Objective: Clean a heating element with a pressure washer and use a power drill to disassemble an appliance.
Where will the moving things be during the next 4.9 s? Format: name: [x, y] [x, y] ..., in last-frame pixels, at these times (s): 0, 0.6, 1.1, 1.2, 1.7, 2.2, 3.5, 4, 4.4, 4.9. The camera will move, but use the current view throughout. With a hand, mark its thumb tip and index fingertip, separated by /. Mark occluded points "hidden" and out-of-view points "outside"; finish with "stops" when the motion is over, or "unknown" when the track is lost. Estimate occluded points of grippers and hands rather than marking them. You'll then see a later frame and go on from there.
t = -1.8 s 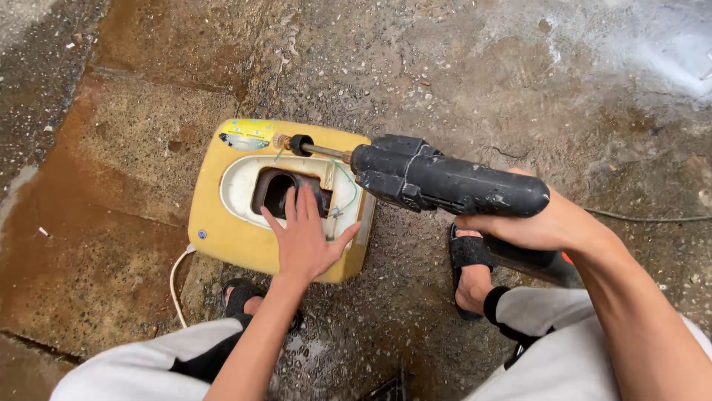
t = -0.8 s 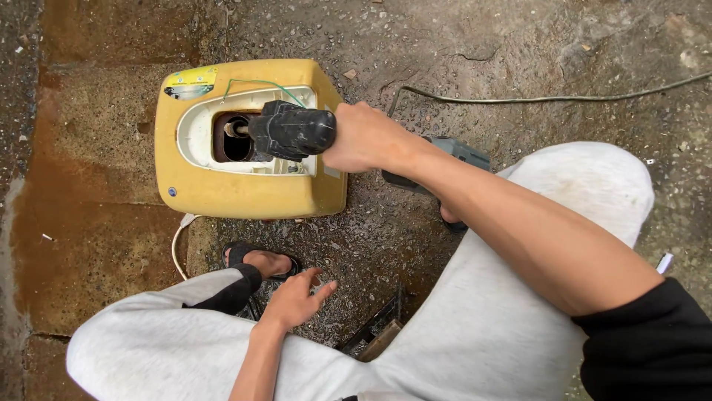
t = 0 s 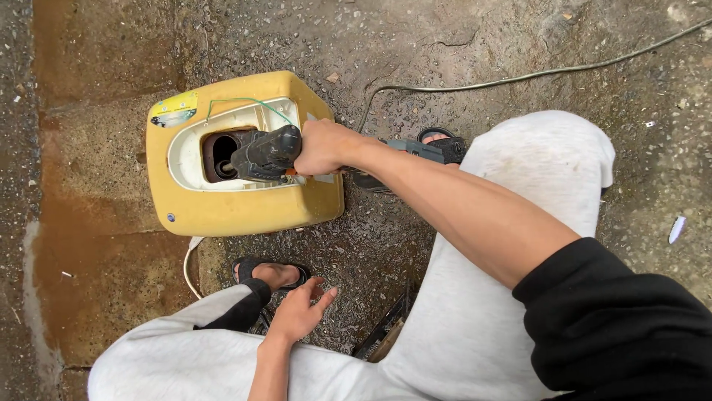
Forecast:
black cordless pressure washer gun: [280, 150] [290, 150] [308, 173] [308, 170] [311, 177] [308, 174] [270, 112] [237, 136] [241, 135] [266, 106]
left hand: [336, 290]/[325, 285] [336, 290]/[325, 282] [336, 288]/[324, 280] [337, 288]/[325, 281] [338, 288]/[326, 280] [337, 289]/[325, 281] [336, 293]/[326, 285] [333, 295]/[322, 290] [331, 296]/[321, 288] [326, 301]/[314, 291]
right hand: [305, 166]/[305, 166] [313, 170]/[316, 170] [340, 190]/[338, 192] [339, 191]/[331, 191] [343, 199]/[335, 196] [335, 198]/[330, 197] [310, 131]/[308, 129] [265, 142]/[274, 142] [279, 145]/[284, 147] [302, 122]/[309, 116]

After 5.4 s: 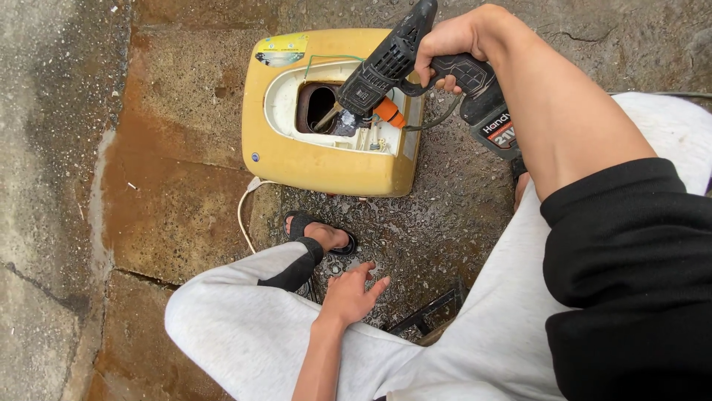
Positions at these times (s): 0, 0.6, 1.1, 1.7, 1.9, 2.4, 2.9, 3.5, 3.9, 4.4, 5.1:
black cordless pressure washer gun: [395, 59] [381, 97] [404, 116] [401, 110] [395, 110] [402, 110] [394, 124] [400, 139] [413, 146] [413, 135] [430, 115]
left hand: [388, 278]/[373, 266] [394, 271]/[380, 260] [399, 268]/[386, 255] [402, 271]/[389, 256] [402, 269]/[389, 255] [404, 270]/[389, 255] stops
right hand: [424, 85]/[431, 73] [414, 111]/[412, 110] [424, 139]/[433, 148] [424, 140]/[433, 141] [417, 137]/[426, 139] [416, 146]/[421, 147] [405, 159]/[412, 152] [424, 174]/[424, 171] [437, 175]/[442, 174] [434, 165]/[437, 168] [450, 143]/[455, 144]

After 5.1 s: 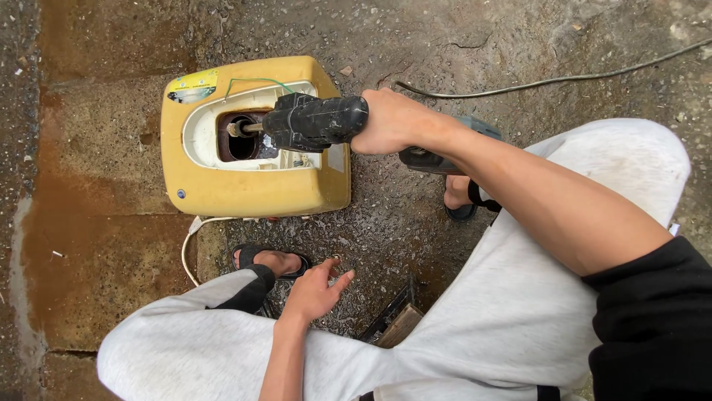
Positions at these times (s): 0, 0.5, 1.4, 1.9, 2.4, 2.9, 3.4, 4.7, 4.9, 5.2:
black cordless pressure washer gun: [328, 121] [334, 138] [323, 166] [316, 161] [314, 167] [322, 147] [326, 135] [395, 60] [385, 84] [359, 112]
yellow water heater: [255, 138] [255, 138] [255, 138] [255, 138] [255, 138] [255, 138] [255, 138] [268, 117] [270, 113] [275, 114]
left hand: [351, 272]/[338, 264] [353, 273]/[339, 264] [355, 271]/[341, 263] [355, 272]/[340, 265] [356, 274]/[341, 267] [355, 274]/[341, 266] [295, 228]/[276, 213] [353, 126]/[291, 99] [339, 117]/[297, 96] [359, 273]/[343, 259]
right hand: [350, 143]/[357, 145] [364, 160]/[365, 162] [359, 199]/[354, 195] [341, 199]/[339, 199] [335, 208]/[334, 205] [346, 176]/[347, 175] [346, 166]/[351, 169] [411, 102]/[434, 93] [410, 119]/[423, 116] [382, 134]/[391, 138]

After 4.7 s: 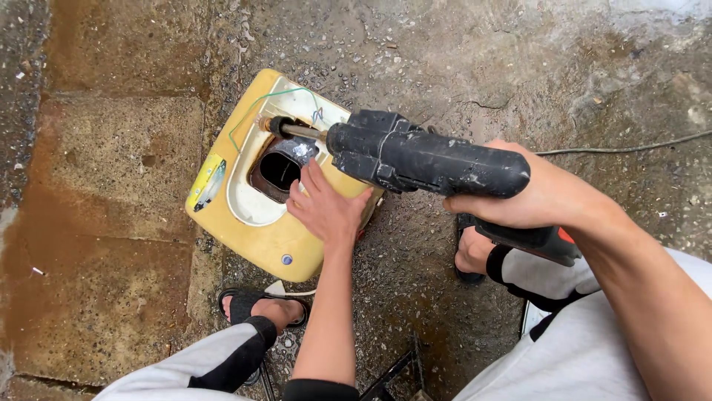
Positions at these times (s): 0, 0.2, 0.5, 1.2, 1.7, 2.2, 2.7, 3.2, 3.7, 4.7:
black cordless pressure washer gun: [436, 165] [421, 182] [391, 210] [349, 214] [331, 245] [318, 248] [316, 258] [314, 262] [317, 265] [370, 161]
left hand: [371, 191]/[310, 161] [358, 182]/[318, 160] [371, 364]/[351, 337] [336, 343]/[320, 326] [347, 347]/[326, 328] [344, 351]/[326, 336] [337, 348]/[324, 336] [334, 373]/[329, 318] [339, 370]/[330, 316] [350, 358]/[335, 331]
right hand: [449, 209]/[476, 207] [445, 224]/[458, 218] [414, 236]/[422, 239] [374, 245]/[371, 249] [365, 287]/[357, 283] [315, 288]/[321, 285] [308, 301]/[317, 295] [306, 305]/[315, 301] [311, 308]/[319, 303] [392, 190]/[399, 186]

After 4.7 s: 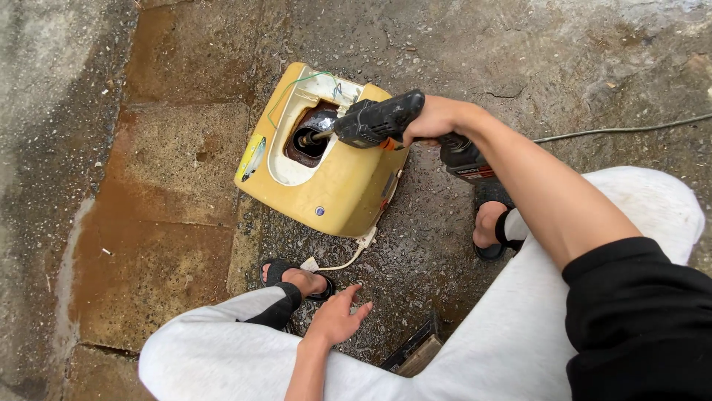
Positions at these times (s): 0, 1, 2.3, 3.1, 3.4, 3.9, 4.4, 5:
black cordless pressure washer gun: [387, 119] [389, 83] [380, 100] [356, 157] [357, 165] [371, 167] [376, 164] [377, 162]
right hand: [406, 145]/[412, 140] [412, 104]/[422, 94] [406, 121]/[410, 113] [379, 180]/[378, 182] [383, 194]/[383, 197] [388, 197]/[391, 193] [393, 193]/[395, 194] [390, 193]/[392, 188]

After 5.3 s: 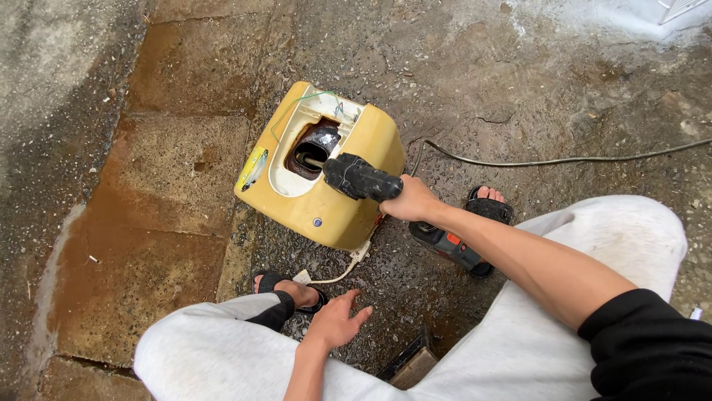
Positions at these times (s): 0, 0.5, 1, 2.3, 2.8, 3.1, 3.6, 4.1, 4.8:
black cordless pressure washer gun: [370, 182] [371, 176] [363, 192] [383, 194] [387, 201] [387, 200] [387, 200] [386, 199] [376, 170]
right hand: [387, 212]/[385, 206] [387, 211]/[384, 204] [382, 221]/[385, 224] [401, 227]/[411, 229] [402, 233]/[409, 233] [401, 233]/[408, 232] [401, 232]/[409, 232] [403, 234]/[408, 232] [394, 202]/[392, 202]

